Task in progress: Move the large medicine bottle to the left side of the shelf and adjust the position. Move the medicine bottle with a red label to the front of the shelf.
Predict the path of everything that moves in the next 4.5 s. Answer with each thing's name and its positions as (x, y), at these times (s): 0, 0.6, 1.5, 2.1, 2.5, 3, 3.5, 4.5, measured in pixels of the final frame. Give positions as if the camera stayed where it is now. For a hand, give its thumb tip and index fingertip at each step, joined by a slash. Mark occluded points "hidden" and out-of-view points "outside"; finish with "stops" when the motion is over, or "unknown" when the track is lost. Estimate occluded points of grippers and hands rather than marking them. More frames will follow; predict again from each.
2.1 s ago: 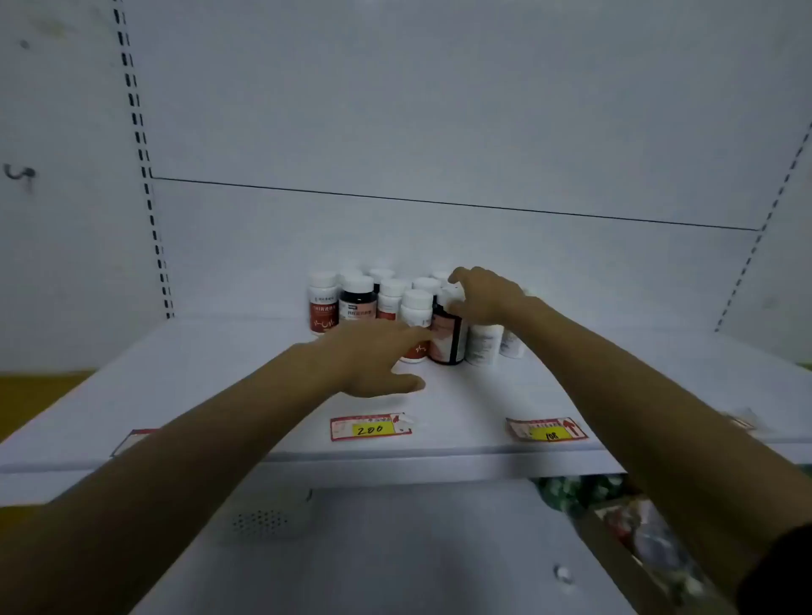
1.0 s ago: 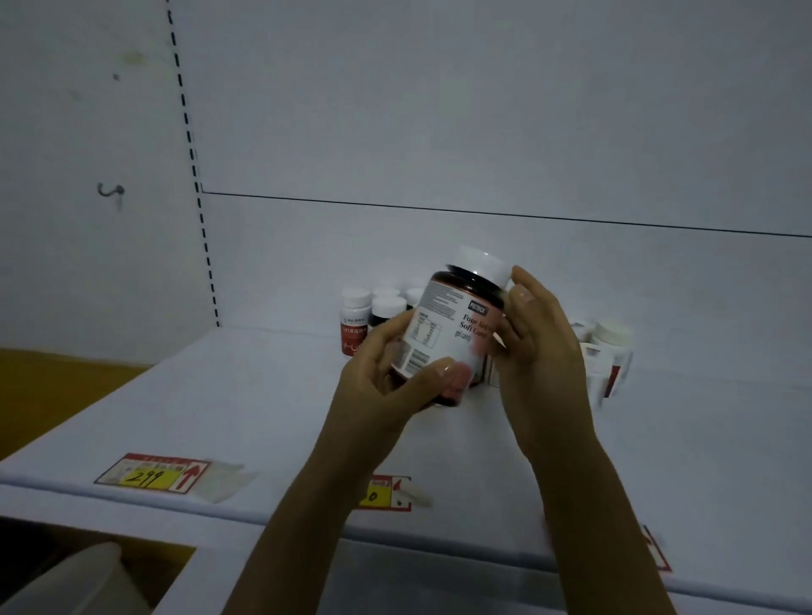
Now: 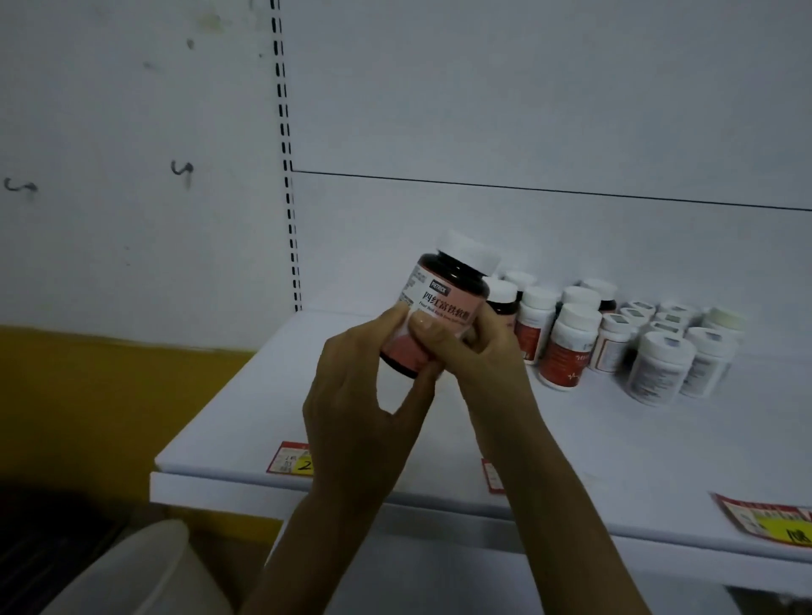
large dark bottle with pink label: (438, 307) (304, 368) (303, 374) (300, 381) stops
white bottle with red label: (570, 346) (570, 346) (570, 346) (570, 346) (570, 346) (563, 336) (578, 306) (497, 397)
left hand: (439, 360)/(393, 312) (293, 418)/(291, 362) (288, 433)/(275, 348) (515, 409)/(488, 309) (549, 409)/(511, 345) (571, 369)/(541, 317) (595, 349)/(596, 348) (510, 443)/(483, 400)
right hand: (418, 323)/(433, 288) (282, 387)/(314, 348) (284, 419)/(323, 356) (524, 372)/(535, 319) (570, 328)/(587, 288) (565, 310)/(576, 284) (610, 244)/(588, 251) (507, 400)/(505, 356)

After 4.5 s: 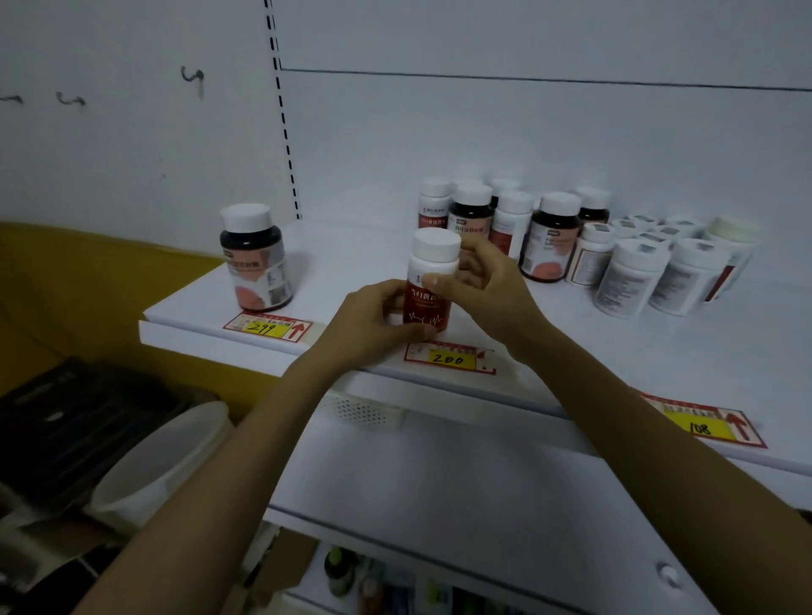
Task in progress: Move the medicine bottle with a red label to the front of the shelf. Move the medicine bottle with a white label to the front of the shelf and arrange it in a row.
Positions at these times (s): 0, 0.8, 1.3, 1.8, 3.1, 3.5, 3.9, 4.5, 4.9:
white bottle with white label: (631, 276) (631, 276) (631, 276) (631, 276) (615, 276) (624, 275) (650, 281) (688, 308) (666, 343)
left hand: (436, 323)/(424, 287) (438, 319)/(415, 266) (498, 350)/(468, 247) (680, 356)/(646, 283) (644, 295)/(624, 288) (648, 302)/(609, 265) (644, 309)/(633, 265) (688, 346)/(657, 302) (658, 377)/(642, 341)
right hand: (428, 279)/(441, 241) (421, 307)/(454, 255) (501, 330)/(548, 249) (639, 293)/(660, 236) (652, 233)/(634, 242) (660, 254)/(656, 230) (680, 272)/(681, 240) (724, 297)/(725, 276) (690, 337)/(696, 319)

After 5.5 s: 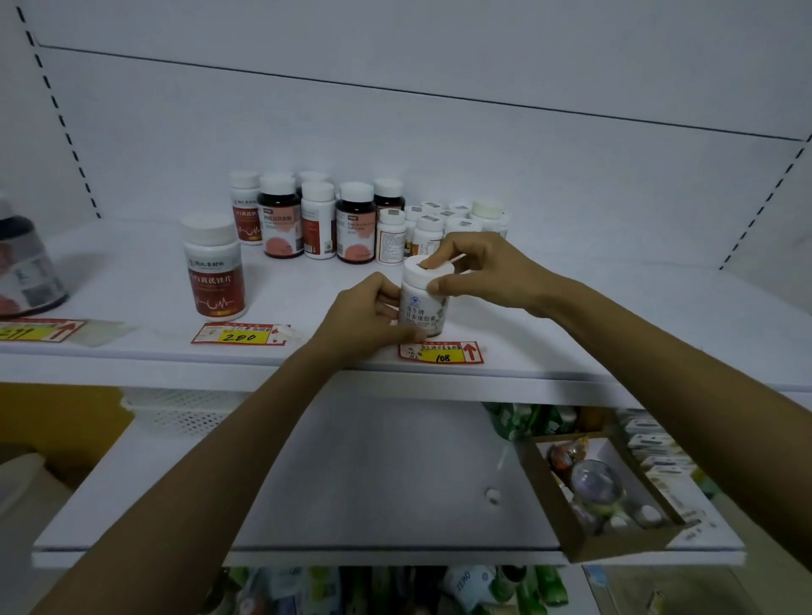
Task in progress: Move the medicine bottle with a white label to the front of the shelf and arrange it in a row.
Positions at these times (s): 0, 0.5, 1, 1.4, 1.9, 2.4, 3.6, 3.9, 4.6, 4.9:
white bottle with white label: (462, 227) (462, 227) (470, 239) (478, 236) (444, 206) (418, 160) (650, 261) (585, 293) (501, 299) (477, 294)
left hand: (427, 328)/(405, 299) (406, 308)/(406, 280) (391, 241)/(401, 240) (406, 231)/(411, 231) (392, 224)/(403, 230) (375, 195)/(397, 200) (597, 306)/(605, 293) (564, 331)/(550, 318) (494, 319)/(480, 303) (443, 325)/(381, 277)
right hand: (430, 283)/(427, 272) (448, 231)/(443, 219) (471, 255)/(443, 218) (461, 251)/(446, 217) (411, 192)/(427, 177) (418, 154)/(412, 131) (586, 247)/(578, 222) (539, 292)/(521, 250) (487, 308)/(467, 258) (471, 310)/(467, 247)

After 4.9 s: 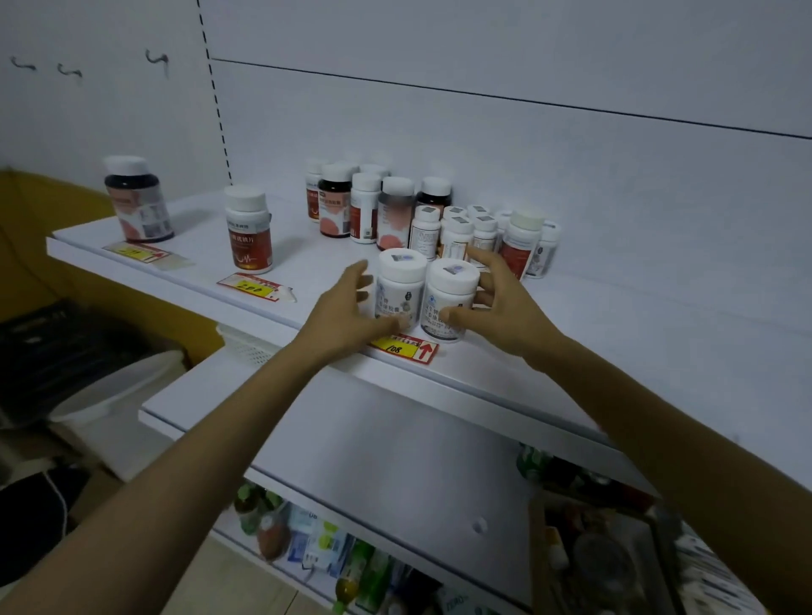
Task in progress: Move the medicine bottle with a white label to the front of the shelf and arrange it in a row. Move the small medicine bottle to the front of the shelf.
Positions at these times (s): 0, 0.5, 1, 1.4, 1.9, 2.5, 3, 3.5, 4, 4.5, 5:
small white bottle with orange label: (455, 237) (455, 237) (451, 245) (447, 246) (423, 211) (557, 163) (672, 326) (636, 363) (638, 364) (623, 381) (623, 381)
left hand: (407, 320)/(371, 264) (363, 272)/(382, 233) (410, 240)/(414, 216) (421, 245)/(429, 222) (420, 219)/(420, 188) (566, 170)/(544, 144) (687, 347)/(649, 313) (642, 386)/(619, 352) (654, 385)/(626, 331) (606, 283)/(598, 241) (350, 189)/(356, 161)
right hand: (439, 312)/(462, 251) (481, 285)/(476, 244) (444, 228)/(460, 207) (442, 233)/(451, 212) (418, 181)/(425, 157) (553, 118)/(564, 105) (671, 299)/(678, 279) (631, 344)/(636, 312) (636, 344)/(638, 308) (612, 259)/(620, 238) (399, 166)/(416, 163)

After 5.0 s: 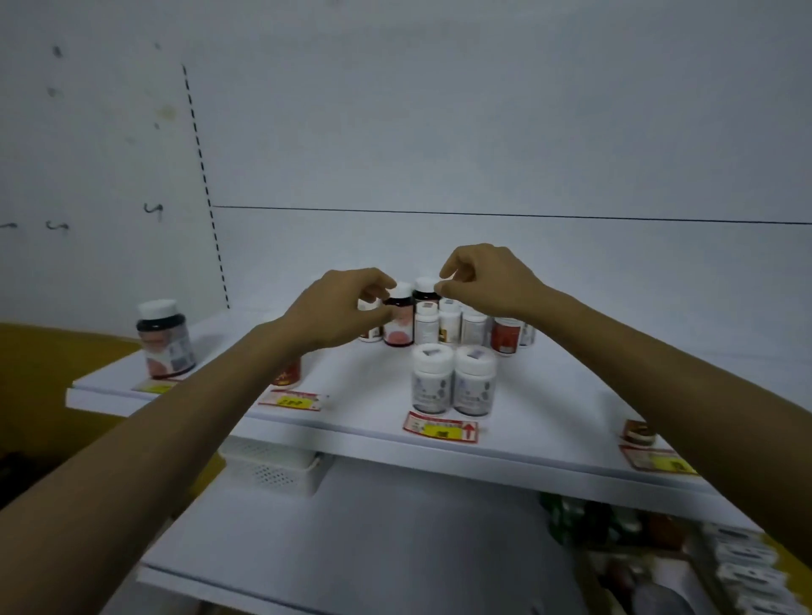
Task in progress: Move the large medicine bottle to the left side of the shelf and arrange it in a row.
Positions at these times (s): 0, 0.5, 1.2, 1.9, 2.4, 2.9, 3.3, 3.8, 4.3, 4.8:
large dark bottle with pink label: (398, 316) (398, 316) (398, 314) (348, 256) (333, 250) (308, 260) (263, 267) (161, 243) (182, 284) (213, 339)
left hand: (399, 308)/(394, 285) (368, 302)/(372, 282) (377, 290)/(383, 261) (350, 254)/(355, 239) (302, 217)/(335, 243) (264, 249)/(333, 270) (257, 273)/(252, 255) (154, 253)/(143, 232) (157, 288)/(168, 265) (164, 337)/(178, 298)
right hand: (433, 285)/(442, 280) (394, 287)/(401, 267) (388, 298)/(394, 281) (336, 222)/(342, 211) (309, 198)/(331, 210) (305, 199)/(303, 210) (278, 214)/(281, 216) (153, 204)/(182, 200) (156, 255)/(190, 250) (196, 318)/(223, 310)

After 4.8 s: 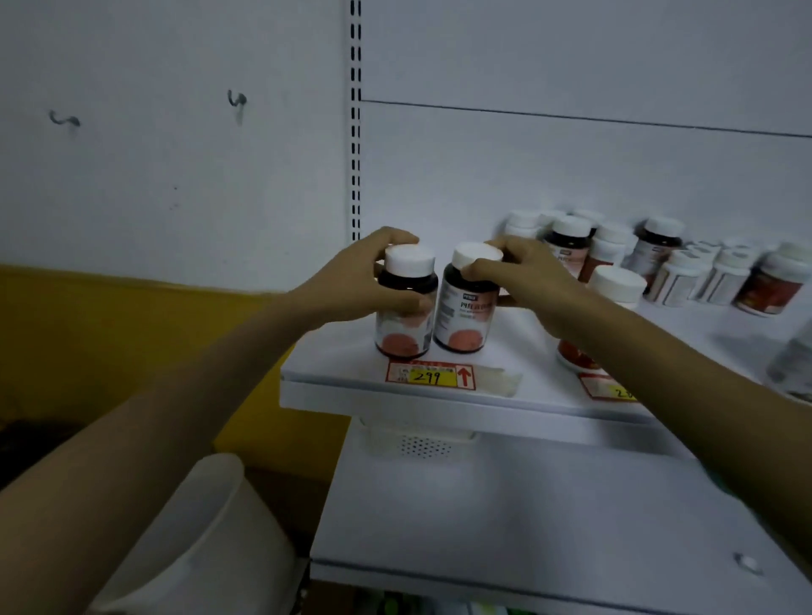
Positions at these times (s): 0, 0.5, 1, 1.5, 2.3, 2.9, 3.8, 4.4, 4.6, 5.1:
large dark bottle with pink label: (566, 246) (566, 246) (566, 246) (566, 246) (590, 215) (613, 160) (424, 183) (404, 249) stops
left hand: (429, 300)/(420, 238) (425, 296)/(424, 242) (482, 204)/(485, 149) (587, 224)/(581, 185) (588, 223)/(548, 185) (622, 179)/(589, 157) (425, 190)/(426, 161) (405, 235)/(411, 226) (405, 246)/(417, 244) (399, 193)/(411, 199)
right hand: (460, 269)/(470, 257) (456, 272)/(472, 259) (518, 170)/(533, 152) (596, 198)/(597, 177) (581, 179)/(572, 167) (626, 107)/(611, 111) (424, 127)/(416, 127) (395, 222)/(398, 207) (398, 235)/(401, 224) (412, 203)/(420, 204)

